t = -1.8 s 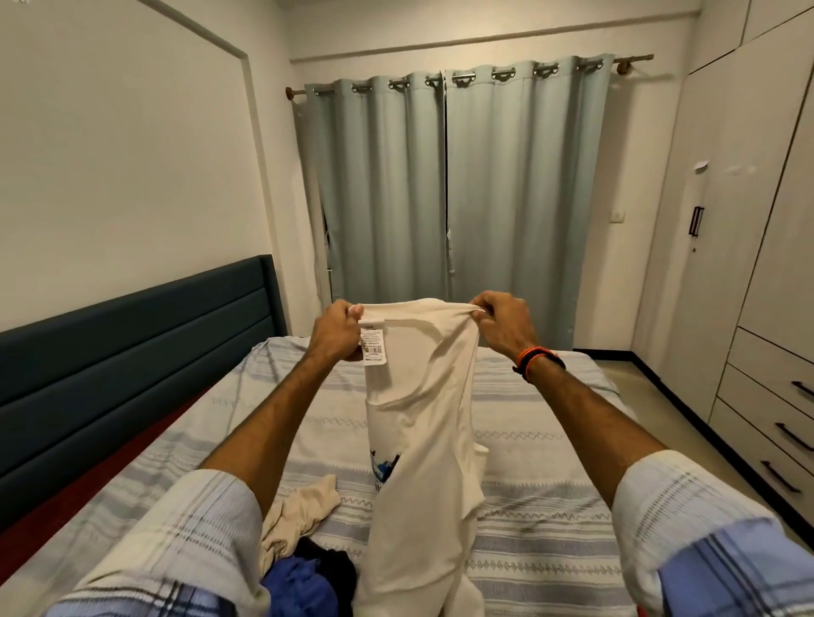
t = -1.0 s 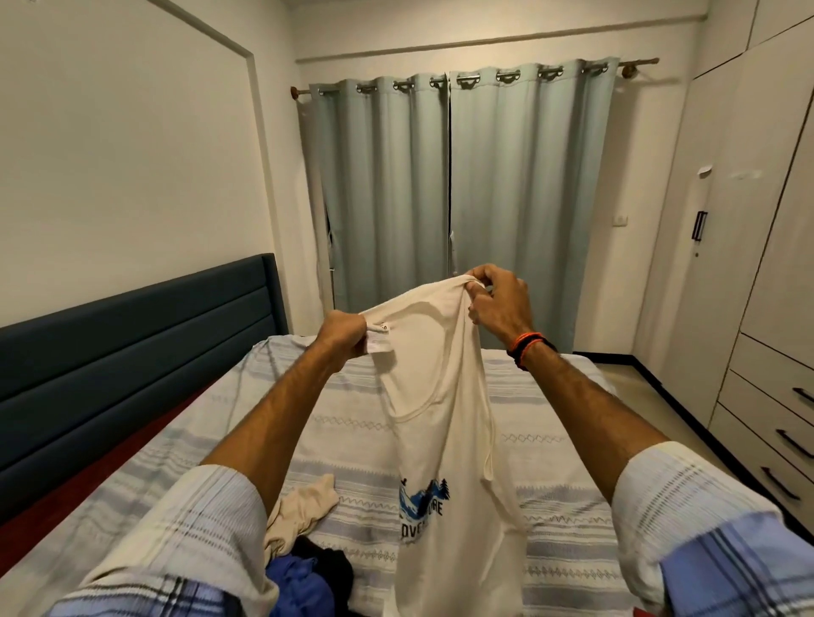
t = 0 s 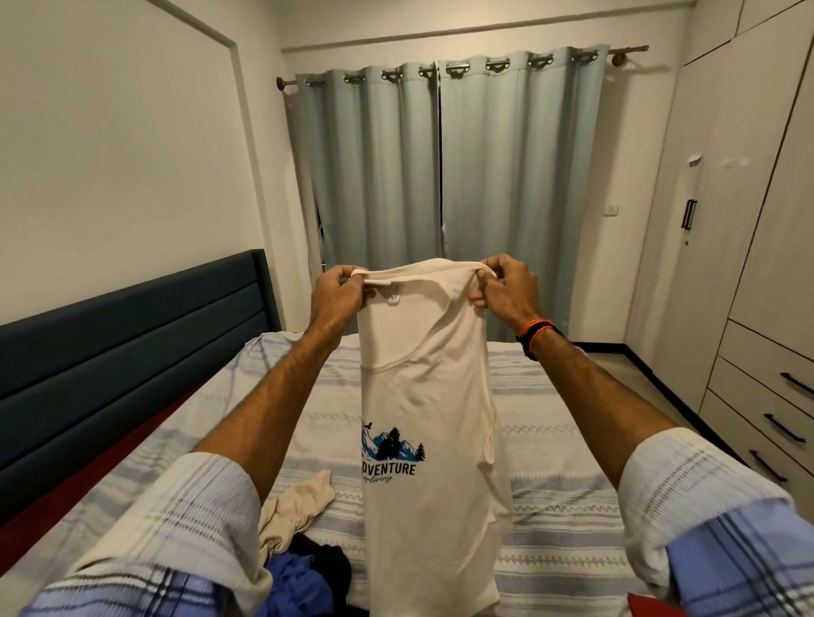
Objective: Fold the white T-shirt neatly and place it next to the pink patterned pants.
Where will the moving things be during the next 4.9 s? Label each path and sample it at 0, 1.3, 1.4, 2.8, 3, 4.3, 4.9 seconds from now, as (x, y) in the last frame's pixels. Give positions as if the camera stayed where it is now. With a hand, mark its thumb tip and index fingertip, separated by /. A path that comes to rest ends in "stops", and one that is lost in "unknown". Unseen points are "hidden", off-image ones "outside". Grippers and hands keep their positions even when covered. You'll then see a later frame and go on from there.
white T-shirt with mountain print: (429, 433) (469, 400) (463, 399) outside outside outside outside
left hand: (359, 271)/(363, 274) (407, 274)/(415, 274) (410, 280)/(417, 279) outside outside outside outside
right hand: (481, 273)/(477, 275) (506, 280)/(502, 281) (499, 286)/(497, 287) outside outside outside outside

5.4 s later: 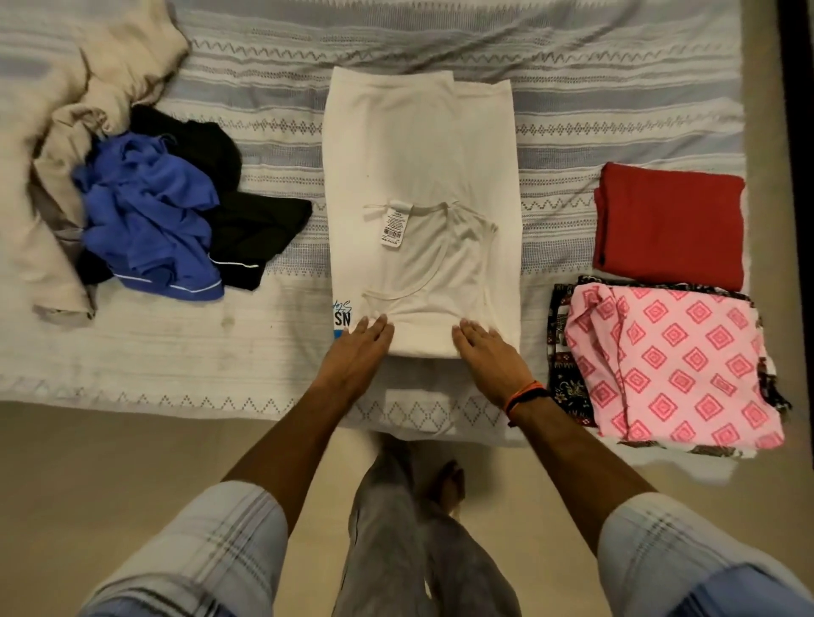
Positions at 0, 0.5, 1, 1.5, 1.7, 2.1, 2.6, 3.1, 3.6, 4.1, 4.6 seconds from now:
white T-shirt with mountain print: (422, 216) (433, 309) (433, 300) (418, 245) (418, 247) (421, 255) (421, 256) (421, 267) (408, 254) stops
left hand: (364, 350)/(389, 312) (359, 445)/(385, 407) (368, 388)/(373, 366) (338, 246)/(338, 201) (365, 295)/(369, 255) (365, 346)/(377, 279) (349, 335)/(373, 290) (335, 291)/(339, 268) (331, 223)/(324, 205) (395, 299)/(360, 238) (365, 260)/(302, 253)
right hand: (482, 346)/(456, 314) (502, 436)/(485, 413) (534, 377)/(505, 346) (496, 226)/(477, 205) (446, 298)/(436, 276) (478, 324)/(451, 278) (485, 318)/(461, 286) (495, 272)/(489, 251) (487, 207)/(481, 187) (413, 280)/(447, 230) (448, 257)/(509, 233)

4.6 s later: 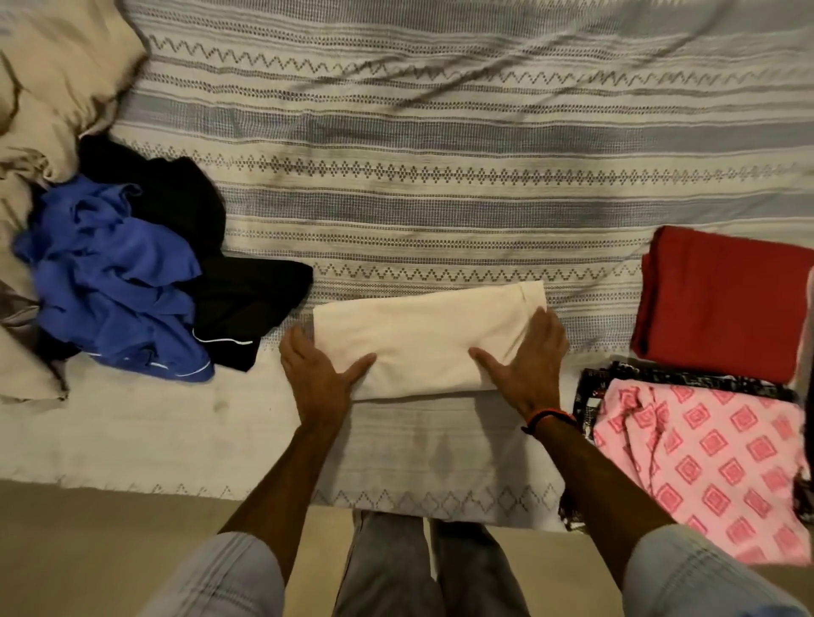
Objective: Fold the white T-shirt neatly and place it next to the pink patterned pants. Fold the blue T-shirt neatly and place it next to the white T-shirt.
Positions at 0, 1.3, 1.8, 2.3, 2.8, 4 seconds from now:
white T-shirt with mountain print: (429, 342) (800, 597) outside (810, 540) (793, 535) outside
left hand: (377, 351)/(303, 329) (677, 519)/(597, 468) (663, 495)/(611, 463) (687, 528)/(678, 468) (676, 526)/(661, 463) outside
right hand: (471, 347)/(541, 312) (807, 522)/(796, 514) outside (730, 528)/(747, 478) (725, 520)/(733, 470) outside

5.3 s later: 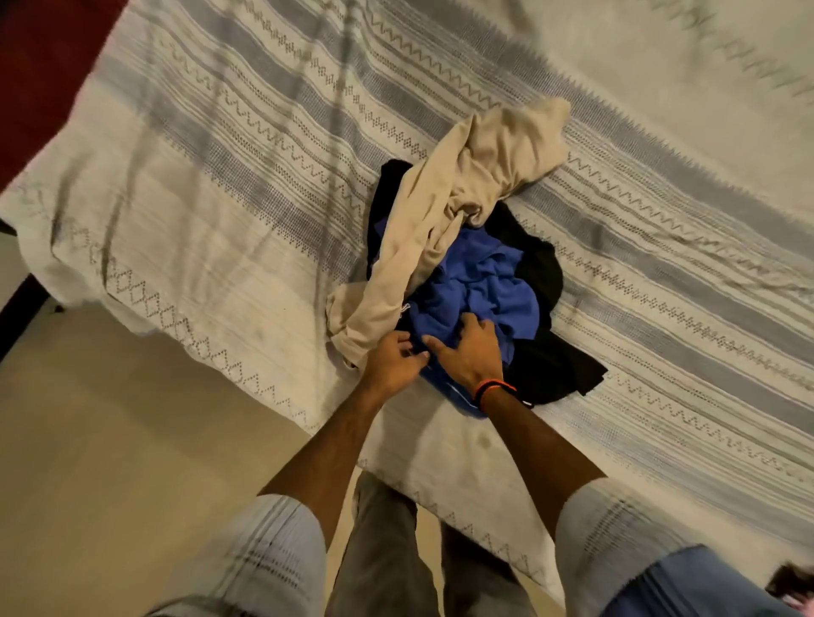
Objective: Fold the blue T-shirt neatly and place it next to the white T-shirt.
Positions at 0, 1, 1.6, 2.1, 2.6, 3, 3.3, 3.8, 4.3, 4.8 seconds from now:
blue NY polo T-shirt: (471, 299) (545, 353) (694, 581) outside outside outside outside outside outside outside
left hand: (426, 356)/(409, 339) (534, 367)/(495, 322) unknown
right hand: (428, 337)/(456, 330) (694, 297)/(610, 311) outside unknown

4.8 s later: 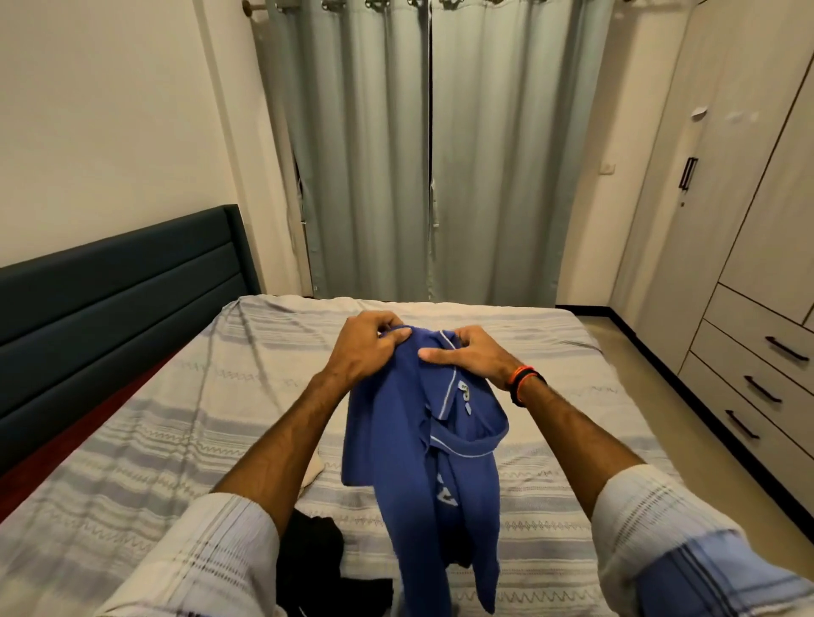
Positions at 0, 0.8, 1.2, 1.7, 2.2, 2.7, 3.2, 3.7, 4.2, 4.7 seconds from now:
blue NY polo T-shirt: (424, 452) (423, 441) (435, 453) (452, 452) (454, 439) (457, 451) (457, 338) (436, 498) (426, 582) outside
left hand: (404, 329)/(401, 338) (341, 317)/(337, 319) (351, 346)/(345, 342) (338, 338)/(340, 348) (344, 309)/(346, 313) (371, 330)/(373, 341) (374, 278)/(377, 274) (341, 528)/(345, 520) outside outside
right hand: (419, 355)/(432, 361) (472, 352)/(480, 339) (512, 364)/(524, 358) (542, 342)/(566, 355) (554, 320)/(580, 329) (525, 344)/(540, 353) (546, 283)/(556, 288) (523, 532)/(536, 536) outside outside

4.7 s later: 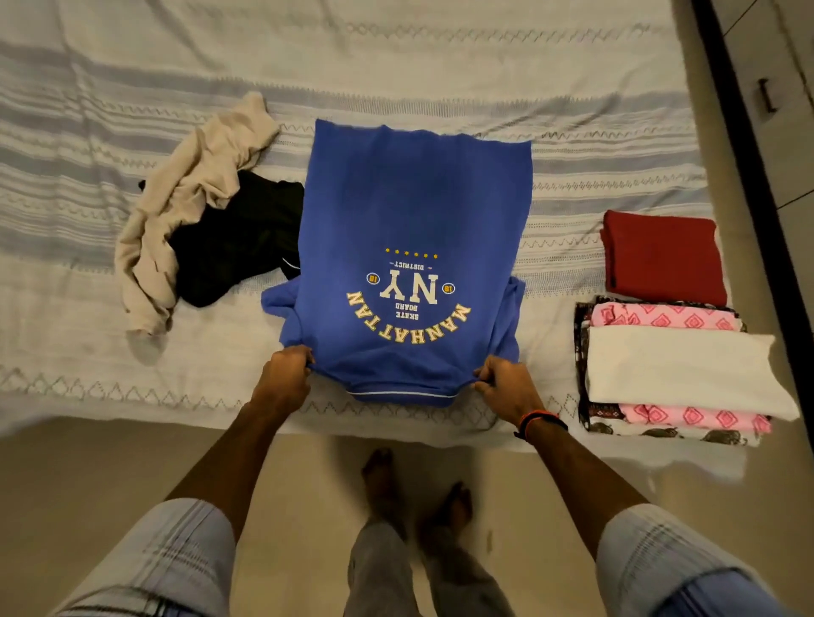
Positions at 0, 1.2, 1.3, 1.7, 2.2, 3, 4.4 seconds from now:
blue NY polo T-shirt: (410, 261) (417, 258) (417, 258) (430, 250) (416, 256) (445, 269) (407, 252)
left hand: (301, 375)/(307, 364) (419, 380)/(405, 362) (434, 379)/(418, 364) (499, 394)/(491, 397) (499, 363)/(489, 371) (541, 368)/(536, 371) (495, 392)/(473, 385)
right hand: (478, 385)/(485, 384) (507, 359)/(510, 343) (518, 352)/(522, 340) (550, 326)/(548, 312) (513, 309)/(507, 283) (571, 329)/(545, 300) (413, 315)/(411, 310)

